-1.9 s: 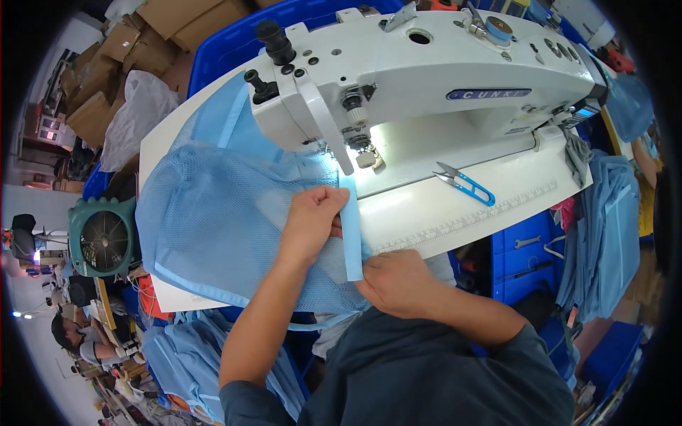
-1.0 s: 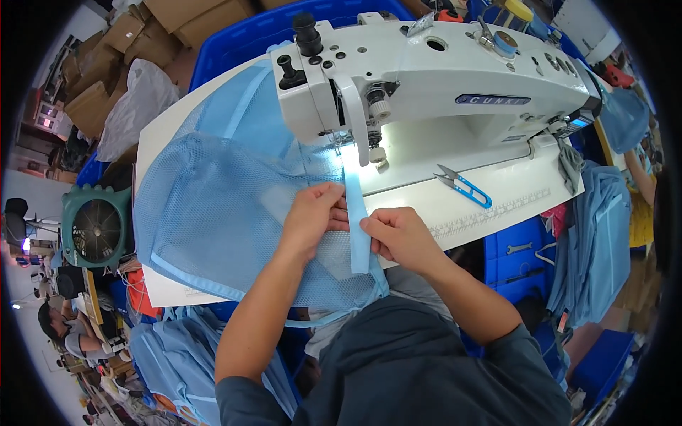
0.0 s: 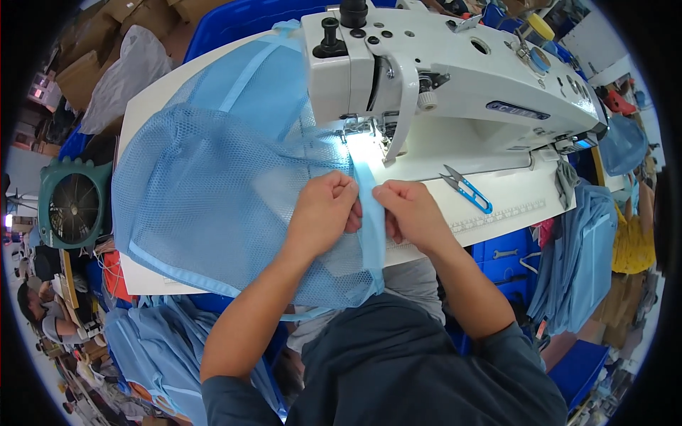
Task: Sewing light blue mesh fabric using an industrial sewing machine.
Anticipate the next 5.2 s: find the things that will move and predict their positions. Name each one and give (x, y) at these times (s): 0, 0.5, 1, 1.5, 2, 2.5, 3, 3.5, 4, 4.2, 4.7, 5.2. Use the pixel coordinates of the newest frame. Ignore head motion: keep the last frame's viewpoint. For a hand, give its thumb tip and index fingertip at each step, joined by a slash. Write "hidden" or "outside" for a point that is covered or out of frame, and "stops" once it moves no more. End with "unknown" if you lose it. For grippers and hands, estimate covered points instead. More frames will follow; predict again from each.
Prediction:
light blue mesh bag: (232, 176) (230, 178) (233, 177) (230, 185) (231, 185) (229, 183) (229, 178) (225, 175) (226, 175) (227, 179) (234, 191) (228, 174)
light blue binding strip: (370, 208) (365, 211) (358, 212) (356, 215) (336, 219) (351, 218) (354, 212) (353, 216) (339, 225) (355, 230) (337, 222) (341, 224)
left hand: (355, 184)/(356, 194) (341, 209)/(347, 175) (337, 201)/(343, 178) (337, 168)/(346, 183) (347, 172)/(351, 187) (353, 186)/(346, 199) (346, 175)/(358, 185) (351, 179)/(355, 195) (346, 179)/(353, 194) (357, 184)/(360, 201) (341, 177)/(348, 195) (347, 175)/(351, 194)
right hand: (374, 189)/(378, 213) (368, 192)/(374, 214) (360, 210)/(367, 225) (360, 206)/(366, 224) (368, 215)/(374, 214) (371, 225)/(374, 215) (359, 222)/(365, 246) (362, 229)/(368, 249) (366, 211)/(359, 183) (376, 216)/(369, 191) (544, 299)/(479, 356) (363, 195)/(368, 185)

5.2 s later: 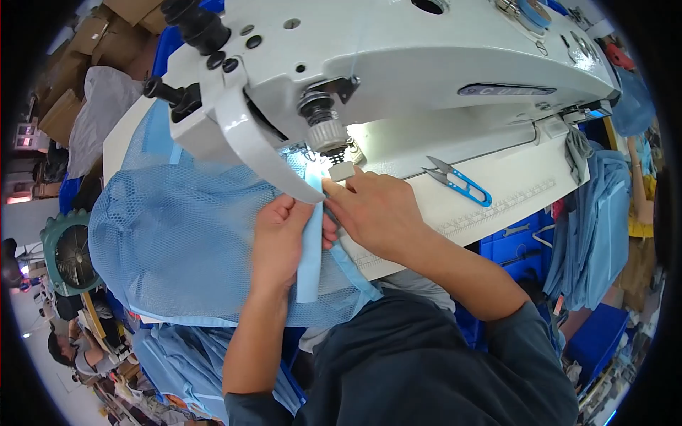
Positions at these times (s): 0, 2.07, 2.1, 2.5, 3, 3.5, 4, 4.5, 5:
light blue binding strip: (311, 245) (328, 238) (330, 238) (328, 240) (305, 241) (329, 241) (314, 246) (325, 241) (328, 238)
blue thread snips: (459, 182) (354, 182) (353, 182) (343, 177) (350, 180) (357, 183) (364, 187) (358, 190) (353, 193)
left hand: (310, 190)/(320, 210) (320, 198)/(329, 213) (321, 199)/(330, 213) (319, 198)/(330, 213) (299, 192)/(320, 210) (322, 200)/(328, 217) (311, 198)/(327, 212) (318, 200)/(326, 220) (320, 203)/(328, 224)
right hand: (334, 206)/(338, 195) (340, 189)/(334, 201) (339, 188)/(333, 200) (325, 194)/(342, 214) (334, 190)/(343, 207) (362, 176)/(377, 199) (346, 166)/(381, 207) (342, 183)/(375, 209) (353, 191)/(366, 208)

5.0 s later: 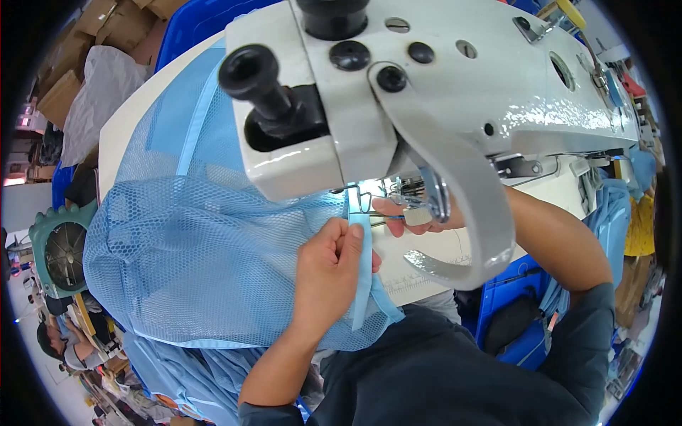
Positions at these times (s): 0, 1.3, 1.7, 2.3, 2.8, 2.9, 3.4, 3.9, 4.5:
light blue mesh bag: (200, 224) (184, 247) (186, 234) (193, 232) (192, 238) (194, 232) (200, 220) (208, 214) (218, 241)
light blue binding strip: (364, 264) (336, 280) (364, 277) (353, 289) (354, 316) (361, 280) (362, 269) (363, 270) (388, 339)
left hand: (359, 227)/(364, 248) (336, 219)/(347, 238) (355, 225)/(360, 242) (346, 225)/(354, 242) (353, 228)/(358, 246) (353, 226)/(360, 243) (355, 228)/(359, 250) (357, 230)/(358, 249) (366, 348)/(360, 343)
right hand: (395, 216)/(403, 233) (397, 200)/(419, 239) (386, 215)/(396, 215) (391, 195)/(422, 227) (398, 219)/(395, 234) (398, 220)/(395, 233) (389, 221)/(405, 232) (355, 208)/(399, 229) (468, 171)/(461, 167)

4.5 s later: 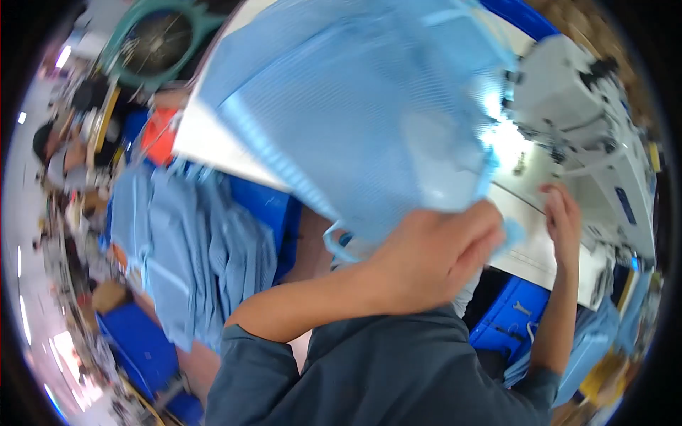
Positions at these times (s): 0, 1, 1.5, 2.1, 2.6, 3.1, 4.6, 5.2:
light blue mesh bag: (357, 106) (386, 107) (363, 93) (370, 98) (360, 93) (358, 94) (370, 90) (372, 91)
left hand: (490, 234)/(472, 238) (304, 221)/(310, 222) (466, 141)/(478, 136) (466, 146)/(475, 138) (479, 170)/(473, 147) (468, 150)/(458, 148) (451, 181)/(473, 164) (460, 177)/(472, 166)
right hand: (553, 189)/(545, 188) (517, 205)/(525, 192) (476, 174)/(486, 158) (492, 166)/(497, 163) (504, 155)/(500, 156) (492, 162)/(495, 162) (484, 175)/(488, 174) (480, 181)/(488, 165)

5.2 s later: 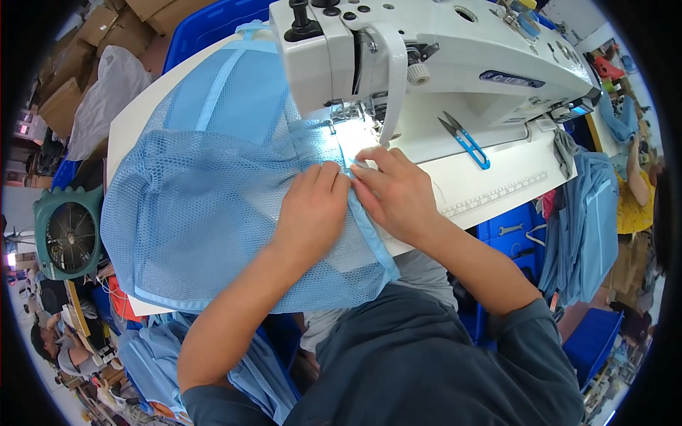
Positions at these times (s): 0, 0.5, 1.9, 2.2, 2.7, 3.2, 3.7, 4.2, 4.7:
light blue mesh bag: (226, 181) (249, 188) (224, 178) (226, 181) (216, 179) (232, 177) (244, 178) (246, 183) (239, 196)
left hand: (339, 196)/(342, 179) (279, 117)/(272, 106) (331, 165)/(329, 142) (331, 164)/(329, 141) (331, 173)/(333, 155) (328, 168)/(314, 167) (315, 168)/(308, 173) (332, 172)/(317, 170) (340, 165)/(330, 162)
right hand: (357, 186)/(353, 167) (352, 182)/(349, 160) (353, 177)/(349, 158) (353, 177)/(349, 158) (357, 199)/(363, 191) (346, 273)/(355, 263) (378, 218)/(374, 213) (345, 164)/(351, 158) (359, 152)/(360, 148)

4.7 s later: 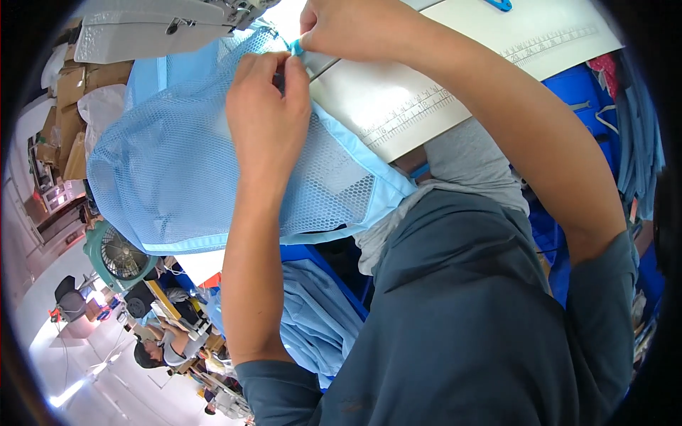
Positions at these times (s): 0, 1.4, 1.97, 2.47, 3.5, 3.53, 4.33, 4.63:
light blue mesh bag: (197, 149) (204, 148) (198, 141) (204, 139) (207, 135) (206, 136) (204, 134) (197, 137)
left hand: (296, 63)/(290, 64) (302, 70)/(291, 75) (295, 80)/(296, 64) (317, 95)/(308, 60) (341, 96)/(319, 61) (341, 96)/(320, 61) (337, 96)/(316, 65) (317, 84)/(305, 51)
right hand: (313, 38)/(320, 34) (323, 29)/(326, 29) (318, 34)/(325, 33) (316, 41)/(317, 38) (316, 42)/(316, 33) (315, 43)/(315, 33) (325, 60)/(325, 52) (334, 77)/(331, 63)

